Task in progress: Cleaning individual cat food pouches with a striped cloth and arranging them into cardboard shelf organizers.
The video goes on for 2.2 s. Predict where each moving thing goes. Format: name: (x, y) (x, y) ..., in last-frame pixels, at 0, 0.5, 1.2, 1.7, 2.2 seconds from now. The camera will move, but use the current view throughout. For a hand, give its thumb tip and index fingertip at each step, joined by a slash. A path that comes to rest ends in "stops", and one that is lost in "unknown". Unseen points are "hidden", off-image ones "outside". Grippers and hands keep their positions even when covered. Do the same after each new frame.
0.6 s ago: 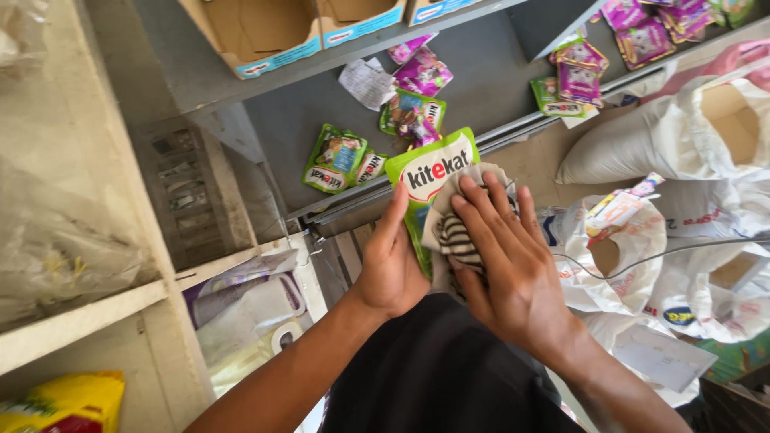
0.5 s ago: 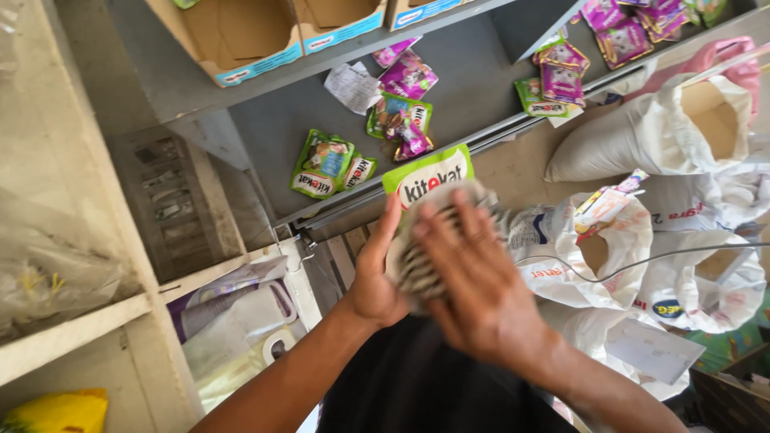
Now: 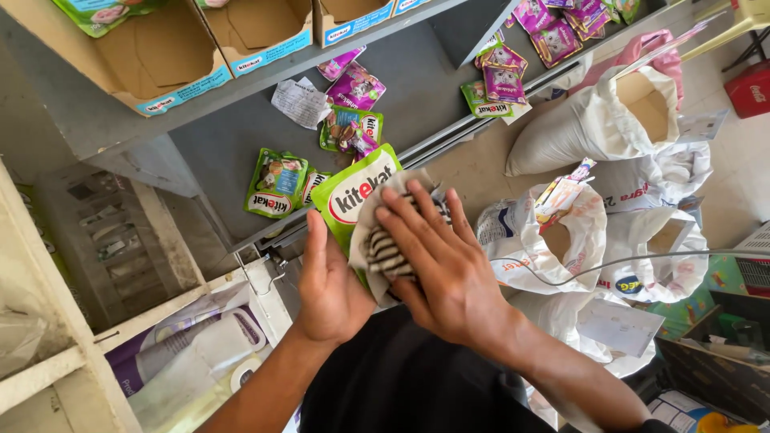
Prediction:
green Kitekat cat food pouch: (368, 212) (354, 208) (329, 211) (325, 210) (327, 205)
striped cloth: (392, 244) (383, 281) (395, 253) (383, 275) (379, 285)
left hand: (310, 219)/(373, 190) (314, 214)/(369, 176) (300, 212)/(353, 163) (293, 213)/(340, 163) (296, 211)/(343, 160)
right hand: (389, 286)/(378, 220) (383, 319)/(364, 262) (398, 294)/(374, 241) (396, 314)/(371, 261) (395, 310)/(370, 250)

